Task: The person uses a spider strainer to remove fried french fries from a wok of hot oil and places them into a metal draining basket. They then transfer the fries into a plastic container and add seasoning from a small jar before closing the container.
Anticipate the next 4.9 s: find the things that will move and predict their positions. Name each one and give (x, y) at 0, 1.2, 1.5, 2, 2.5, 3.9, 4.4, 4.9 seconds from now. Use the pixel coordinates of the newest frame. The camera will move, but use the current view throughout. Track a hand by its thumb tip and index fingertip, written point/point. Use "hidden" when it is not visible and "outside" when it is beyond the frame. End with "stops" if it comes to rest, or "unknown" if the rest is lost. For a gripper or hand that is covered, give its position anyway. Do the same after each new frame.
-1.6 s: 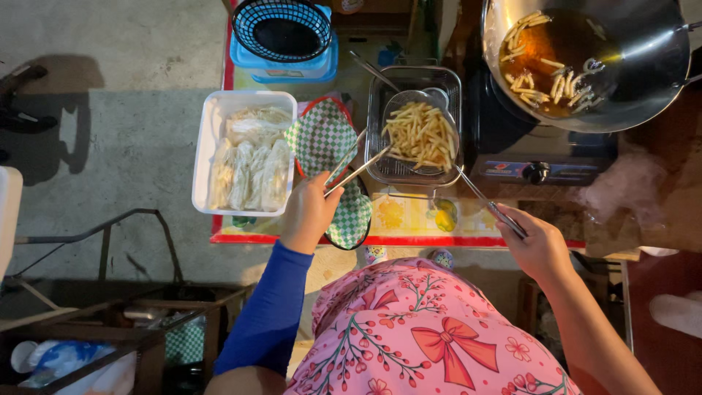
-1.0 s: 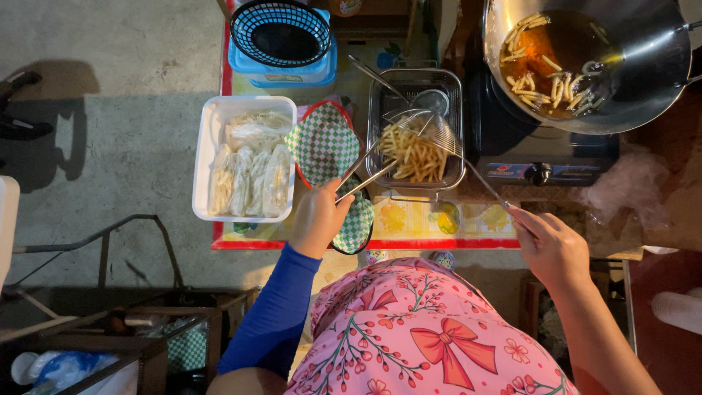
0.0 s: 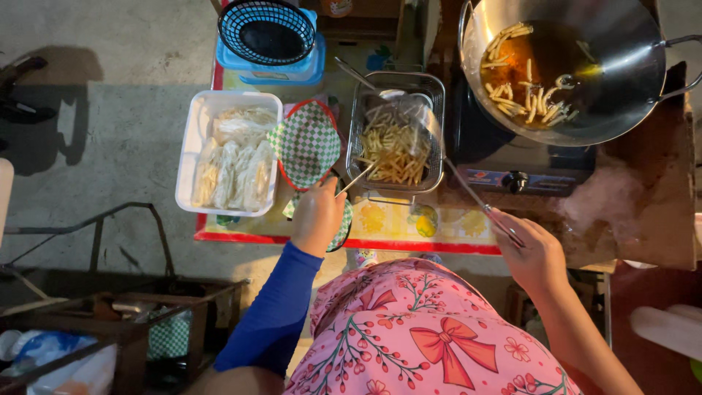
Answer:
large wire spider strainer: (421, 126) (613, 61) (574, 72) (537, 67) (513, 58) (552, 100) (563, 74) (542, 54)
metal tongs: (351, 179) (384, 180) (382, 179) (371, 184) (374, 180) (381, 181) (384, 179) (379, 183)
small batch of french fries: (526, 94) (526, 94) (526, 94) (526, 94) (499, 52) (556, 89) (541, 76) (525, 52)
left hand: (343, 194)/(333, 178) (373, 208)/(362, 192) (371, 207)/(359, 190) (358, 207)/(345, 189) (359, 207)/(348, 188) (370, 211)/(355, 194) (372, 213)/(359, 196) (366, 213)/(353, 198)
right hand: (497, 232)/(495, 212) (663, 197)/(676, 177) (617, 191)/(622, 174) (574, 183)/(577, 168) (560, 169)/(553, 158) (664, 197)/(654, 184) outside/(680, 113) (637, 138)/(628, 129)

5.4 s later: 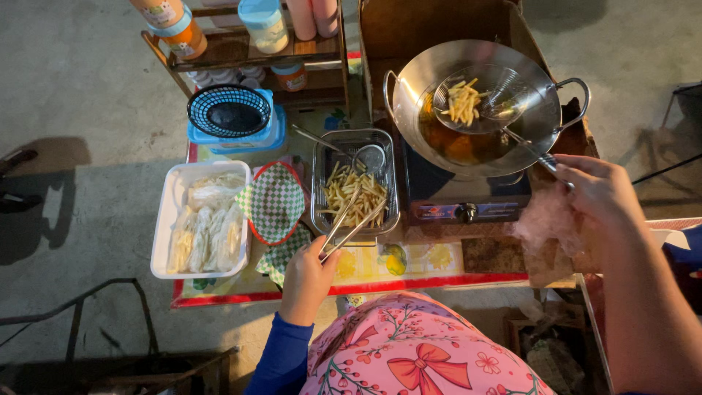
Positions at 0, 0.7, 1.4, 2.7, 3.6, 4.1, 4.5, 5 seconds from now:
large wire spider strainer: (480, 103) (471, 109) (477, 95) (470, 97) (458, 110) (454, 113) (479, 106) (505, 97)
metal tongs: (348, 223) (346, 233) (346, 232) (347, 232) (352, 171) (378, 130) (374, 169) (371, 219)
small batch of french fries: (464, 102) (457, 109) (460, 99) (437, 111) (433, 116) (438, 113) (488, 105) (503, 105)
left hand: (338, 252)/(325, 238) (336, 258)/(323, 244) (336, 260)/(322, 245) (335, 260)/(324, 245) (334, 206)/(327, 190) (356, 164)/(351, 142) (350, 207)/(340, 185) (359, 254)/(345, 236)
right hand: (561, 167)/(555, 159) (581, 150)/(566, 150) (560, 151)/(551, 144) (543, 168)/(540, 155) (537, 200)/(531, 185) (533, 201)/(523, 187) (546, 201)/(537, 188) (582, 199)/(571, 187)

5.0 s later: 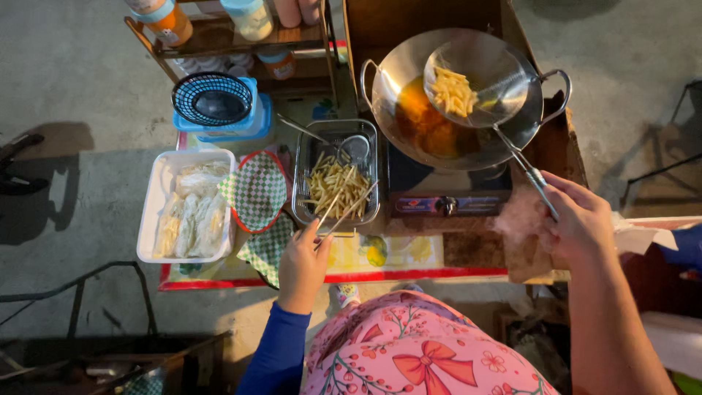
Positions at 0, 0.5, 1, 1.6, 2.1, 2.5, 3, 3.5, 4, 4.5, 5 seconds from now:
large wire spider strainer: (478, 88) (471, 115) (466, 104) (459, 85) (454, 94) (457, 98) (451, 108) (375, 153) (370, 146) (494, 86) (471, 103)
metal tongs: (342, 205) (353, 218) (361, 220) (355, 224) (350, 230) (320, 234) (290, 222) (275, 218) (271, 216) (299, 212) (335, 221)
small batch of french fries: (453, 92) (468, 104) (463, 118) (455, 93) (449, 102) (443, 109) (423, 117) (339, 167) hidden hidden hidden
left hand: (329, 239)/(317, 221) (343, 250)/(329, 234) (349, 254)/(335, 238) (344, 257)/(329, 242) (342, 258)/(329, 244) (312, 260)/(300, 247) (280, 243)/(269, 231) (263, 242)/(252, 227) (257, 240)/(248, 226) (289, 232)/(283, 229) (326, 248)/(325, 250)
right hand: (549, 192)/(541, 181) (565, 194)/(555, 183) (560, 194)/(550, 183) (529, 187)/(523, 172) (527, 203)/(522, 189) (527, 207)/(522, 192) (503, 237)/(501, 220) (408, 266)/(410, 246) (400, 268)/(405, 248) (508, 221)/(512, 208) (517, 208)/(511, 184)

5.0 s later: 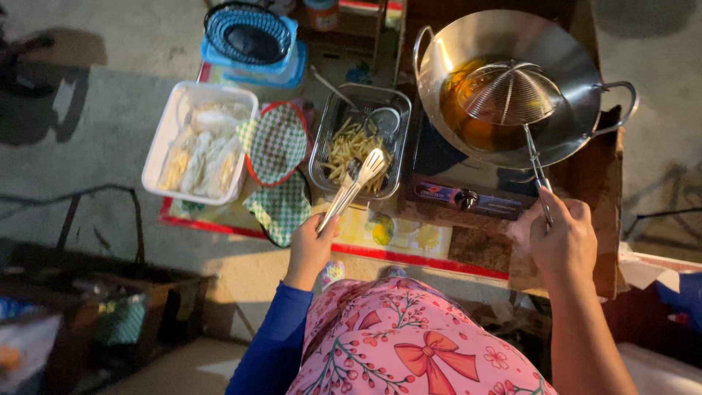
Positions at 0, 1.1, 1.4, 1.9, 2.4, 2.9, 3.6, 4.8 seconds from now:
metal tongs: (349, 192) (399, 188) (386, 202) (400, 224) (399, 189) (377, 161) (385, 137) (379, 164)
small metal skimmer spoon: (355, 106) (355, 106) (359, 98) (369, 111) (331, 109) (313, 121) (307, 137) (303, 133)
left hand: (335, 219)/(333, 220) (345, 176)/(339, 178) (343, 92)/(344, 88) (348, 101)/(348, 98) (305, 135)/(301, 133) (295, 156)/(291, 156) (284, 172)/(280, 173) (282, 173)/(280, 174)
right hand: (540, 215)/(541, 190) (400, 217)/(397, 226) (382, 231)/(377, 232) (384, 253)/(394, 251) (397, 217)/(407, 209) (391, 185)/(394, 176) (398, 157)/(402, 148) (395, 183)/(398, 175)

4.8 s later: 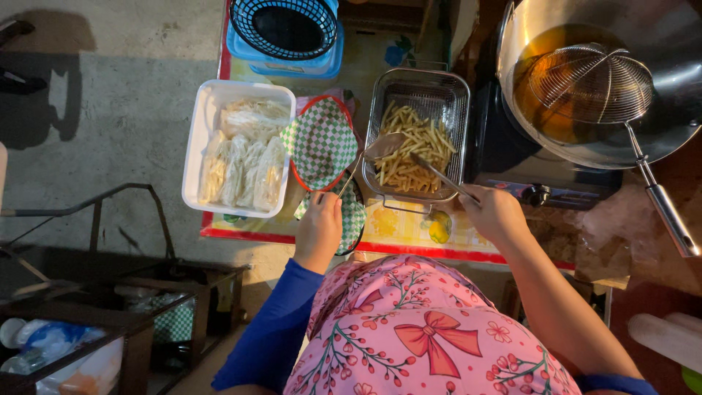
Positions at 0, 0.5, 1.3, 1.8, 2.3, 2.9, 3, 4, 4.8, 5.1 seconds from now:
metal tongs: (441, 177) (433, 152) (410, 190) (421, 146) (452, 154) (456, 160) (462, 164) (412, 105) (416, 99) (434, 118)
small metal skimmer spoon: (364, 157) (355, 152) (354, 149) (346, 142) (347, 146) (375, 96) (378, 93) (358, 144) (368, 85) (369, 94)
left hand: (340, 201)/(336, 201) (334, 200)/(330, 199) (331, 196)/(328, 195) (325, 195)/(323, 196) (324, 195)/(322, 195) (353, 136)/(351, 132) (357, 131)/(356, 127) (333, 188)/(328, 188) (344, 130)/(345, 126) (343, 135)/(344, 132)
right hand: (464, 199)/(463, 187) (450, 176)/(451, 164) (432, 212)/(435, 198) (434, 169)/(437, 158) (463, 182)/(470, 167) (470, 185)/(479, 177) (472, 189)/(481, 179) (430, 122)/(427, 111) (430, 122)/(429, 114) (438, 129)/(438, 129)

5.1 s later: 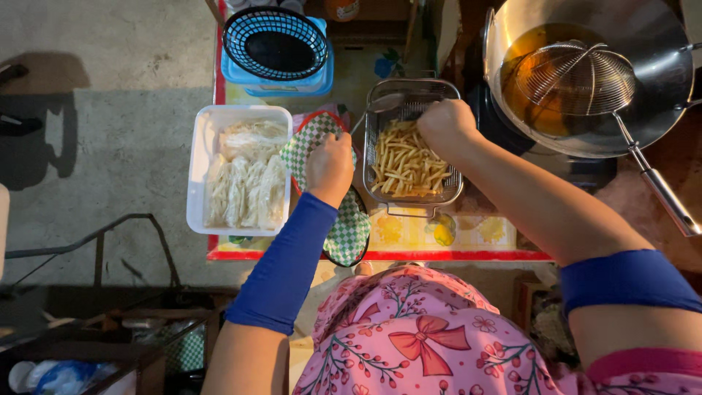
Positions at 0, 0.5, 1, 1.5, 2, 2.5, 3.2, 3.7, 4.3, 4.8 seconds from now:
metal tongs: (432, 124) (467, 154) (463, 151) (445, 121) (475, 173) (467, 182) (469, 200) (459, 191) (447, 180) (457, 205)
small metal skimmer spoon: (367, 109) (381, 115) (381, 122) (370, 128) (372, 184) (361, 154) (380, 112) (376, 115) (379, 132) (383, 129)
left hand: (344, 151)/(345, 147) (357, 147)/(358, 146) (363, 152)/(363, 152) (348, 168)/(345, 168) (341, 210)/(339, 209) (331, 196)/(329, 194) (368, 132)/(372, 122) (354, 150)/(357, 140) (366, 149)/(364, 144) (424, 239)/(422, 252)
right hand: (438, 134)/(437, 134) (487, 172)/(494, 169) (474, 164)/(476, 156) (463, 147)/(465, 139) (487, 188)/(489, 171) (478, 199)/(479, 183) (481, 224)/(489, 204) (466, 223)/(479, 205) (444, 208)/(467, 189) (447, 242)/(455, 243)

